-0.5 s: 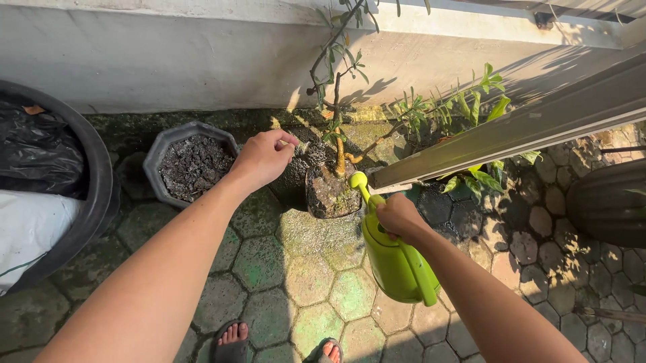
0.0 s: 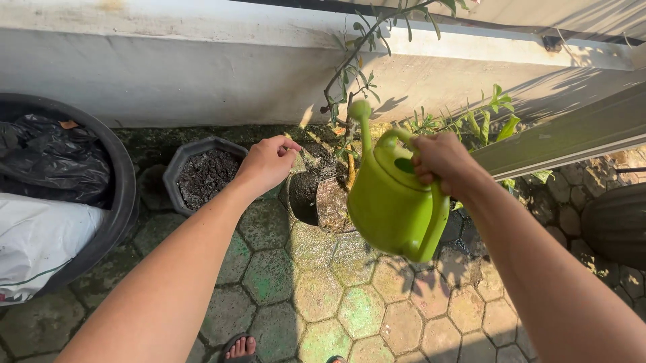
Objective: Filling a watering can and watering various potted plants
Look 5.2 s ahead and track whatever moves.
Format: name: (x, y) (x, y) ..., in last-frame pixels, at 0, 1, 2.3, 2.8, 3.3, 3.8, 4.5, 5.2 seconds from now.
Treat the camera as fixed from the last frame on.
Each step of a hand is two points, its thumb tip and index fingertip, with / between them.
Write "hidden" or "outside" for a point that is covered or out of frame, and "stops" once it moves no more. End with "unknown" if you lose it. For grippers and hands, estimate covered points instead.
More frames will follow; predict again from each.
lime green watering can: (396, 199) (380, 208) (426, 238) (417, 254) (438, 238) (432, 244) (444, 233) (487, 213)
left hand: (291, 156)/(299, 153) (277, 161)/(284, 158) (326, 172)/(329, 164) (359, 166)/(358, 151) (338, 167)/(340, 157) (334, 166)/(338, 158) (328, 161)/(331, 152) (313, 170)/(313, 158)
right hand: (419, 140)/(414, 150) (407, 154)/(401, 166) (440, 189)/(434, 201) (417, 202)/(415, 215) (431, 186)/(441, 201) (408, 198)/(419, 212) (408, 193)/(421, 207) (422, 211)/(429, 210)

